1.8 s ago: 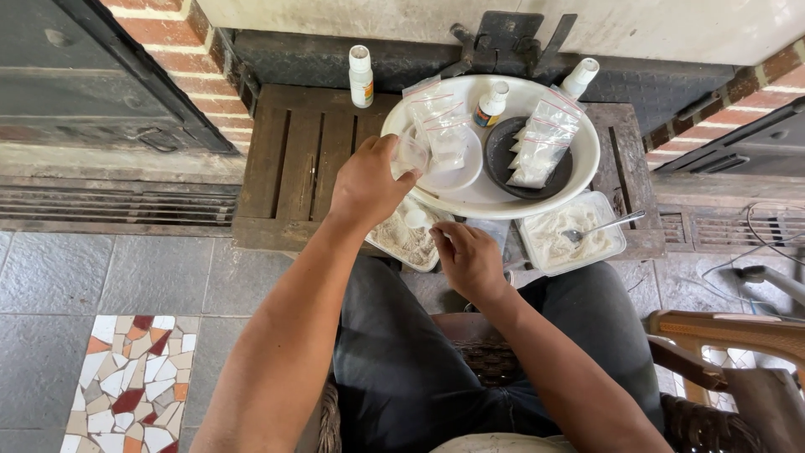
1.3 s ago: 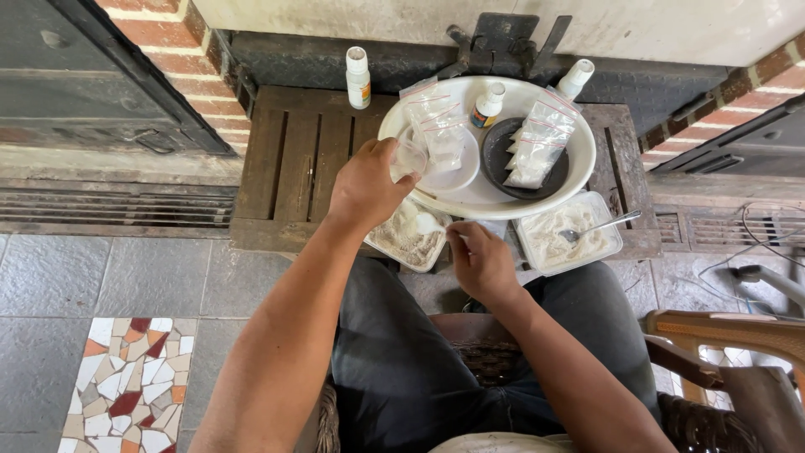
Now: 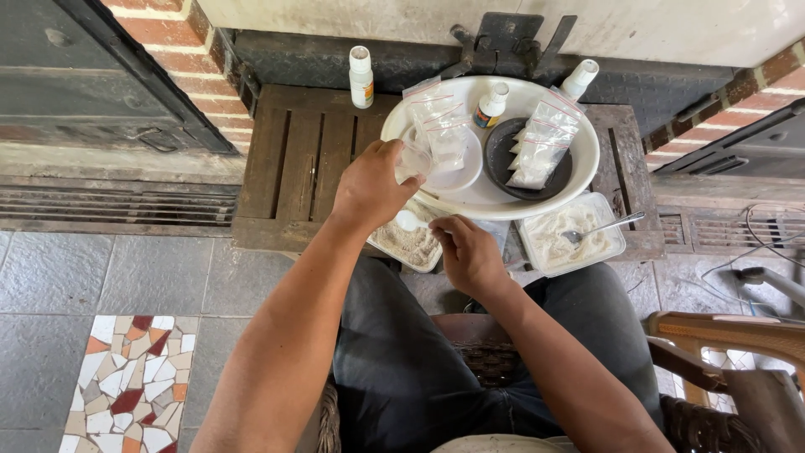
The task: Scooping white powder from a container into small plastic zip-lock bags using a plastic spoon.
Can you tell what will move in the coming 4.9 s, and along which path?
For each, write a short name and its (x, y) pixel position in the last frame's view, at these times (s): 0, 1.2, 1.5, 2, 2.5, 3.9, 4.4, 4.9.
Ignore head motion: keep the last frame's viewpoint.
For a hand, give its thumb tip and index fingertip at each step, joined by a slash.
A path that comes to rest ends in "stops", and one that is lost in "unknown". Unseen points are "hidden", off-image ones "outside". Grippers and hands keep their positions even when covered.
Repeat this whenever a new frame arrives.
white plastic spoon: (413, 221) (421, 214) (427, 219) (460, 206) (459, 160) (412, 229) (423, 227) (429, 224)
left hand: (414, 180)/(398, 147) (414, 180)/(399, 149) (415, 181)/(398, 149) (414, 182)/(399, 149) (429, 189)/(416, 151) (413, 178)/(396, 144) stops
right hand: (434, 230)/(430, 226) (448, 215)/(444, 212) (456, 218)/(449, 217) (517, 202)/(502, 204) (513, 153)/(500, 158) (434, 234)/(431, 230) (443, 235)/(438, 232) (445, 232)/(445, 229)

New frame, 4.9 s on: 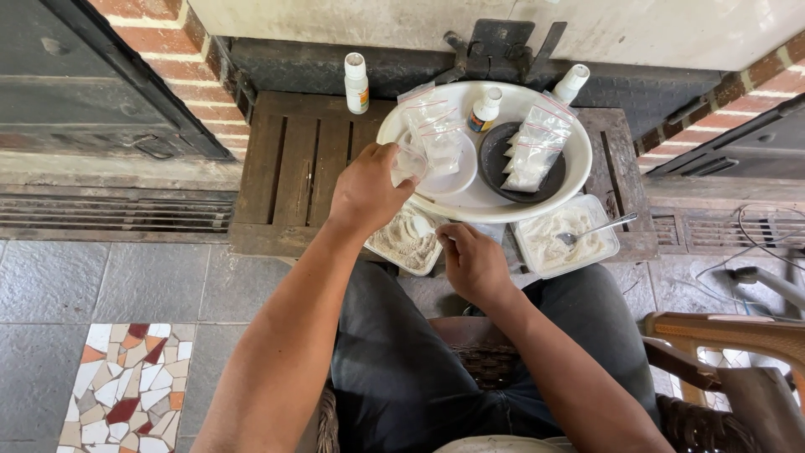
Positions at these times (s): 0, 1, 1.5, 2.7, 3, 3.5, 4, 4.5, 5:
white plastic spoon: (424, 228) (423, 223) (402, 230) (398, 223) hidden hidden hidden (410, 221) (415, 221)
right hand: (441, 236)/(440, 233) (440, 236)/(439, 231) (415, 241)/(411, 239) (412, 232)/(411, 234) (409, 227)/(407, 231) (408, 224)/(405, 228) (408, 227)/(406, 228) (420, 230)/(421, 231) (426, 231)/(427, 226)

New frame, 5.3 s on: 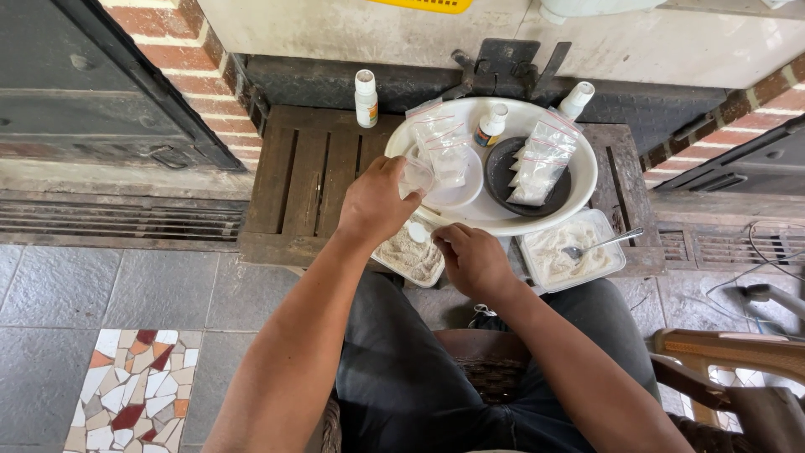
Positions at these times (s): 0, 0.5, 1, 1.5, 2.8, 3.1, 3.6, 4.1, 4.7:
white plastic spoon: (421, 234) (429, 236) (427, 236) (429, 233) (441, 233) (413, 237) stops
right hand: (436, 242)/(436, 238) (442, 241)/(442, 238) (442, 243)/(440, 240) (448, 235)/(446, 232) (467, 241)/(459, 240) (431, 242)/(428, 237) stops

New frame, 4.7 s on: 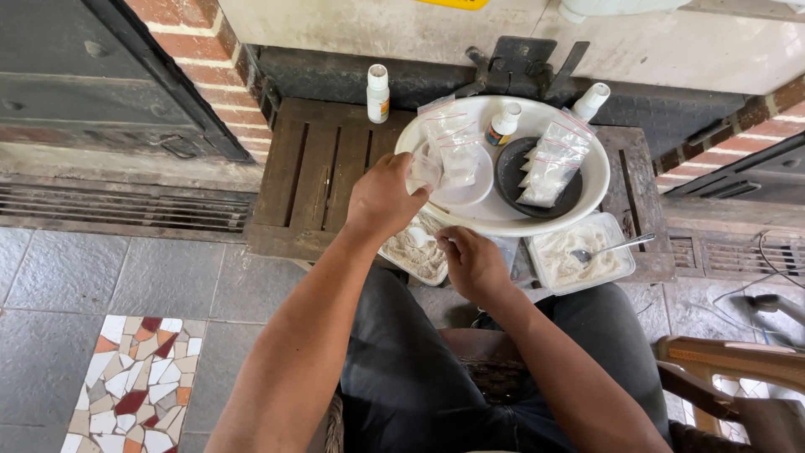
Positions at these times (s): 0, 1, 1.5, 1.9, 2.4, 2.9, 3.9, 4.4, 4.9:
white plastic spoon: (424, 237) (474, 180) (465, 190) (398, 244) (388, 242) hidden hidden (416, 221) (417, 228)
left hand: (422, 192)/(408, 162) (430, 199)/(417, 166) (420, 192)/(409, 165) (416, 185)/(398, 154) stops
right hand: (442, 239)/(440, 237) (528, 178)/(514, 179) (510, 205)/(496, 202) (420, 246)/(415, 245) (399, 244)/(397, 245) (414, 226)/(411, 221) (413, 222)/(409, 220) (434, 233)/(429, 231) (432, 248)/(431, 253)

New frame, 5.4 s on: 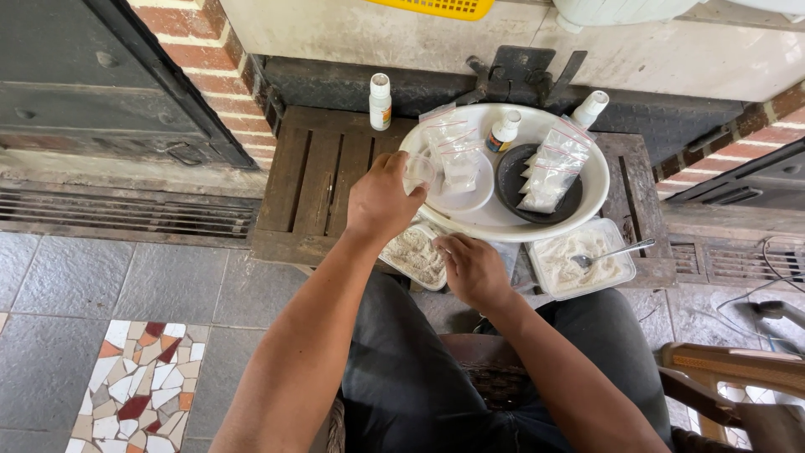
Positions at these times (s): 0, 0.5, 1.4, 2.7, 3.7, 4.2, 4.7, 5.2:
right hand: (440, 249)/(436, 248) (431, 249)/(427, 246) (431, 241)/(425, 240) (448, 246)/(445, 242) (446, 240)/(444, 238) (447, 235)/(445, 232) (447, 232)/(444, 229) (468, 227)/(458, 226)

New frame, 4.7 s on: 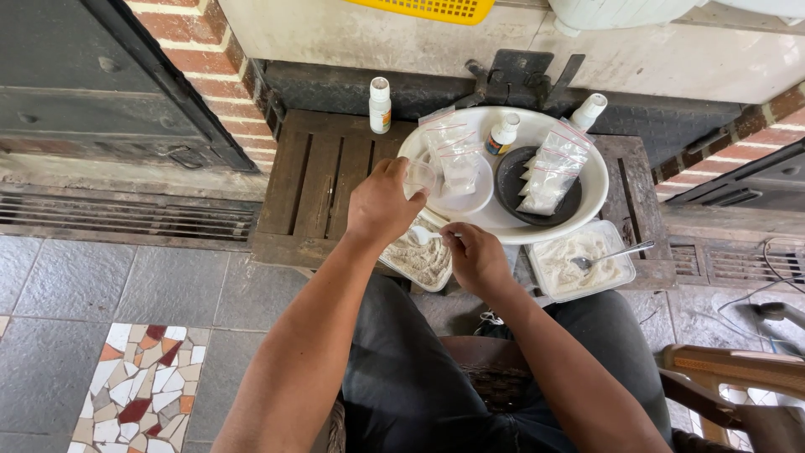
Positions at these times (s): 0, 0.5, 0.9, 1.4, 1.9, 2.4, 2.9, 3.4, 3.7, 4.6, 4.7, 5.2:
white plastic spoon: (429, 234) (438, 231) (481, 206) (450, 184) (452, 226) (419, 232) (422, 231) (423, 232) (423, 235) (468, 197) (467, 185) (460, 195)
right hand: (447, 234)/(444, 231) (468, 229)/(458, 228) (540, 201)/(525, 201) (478, 184)/(467, 183) (489, 223)/(479, 223) (440, 231)/(436, 229) (442, 233)/(437, 229) (441, 233)/(438, 231) (440, 235)/(437, 232) (523, 194)/(508, 193) (521, 181)/(505, 181) (500, 209)/(489, 206)

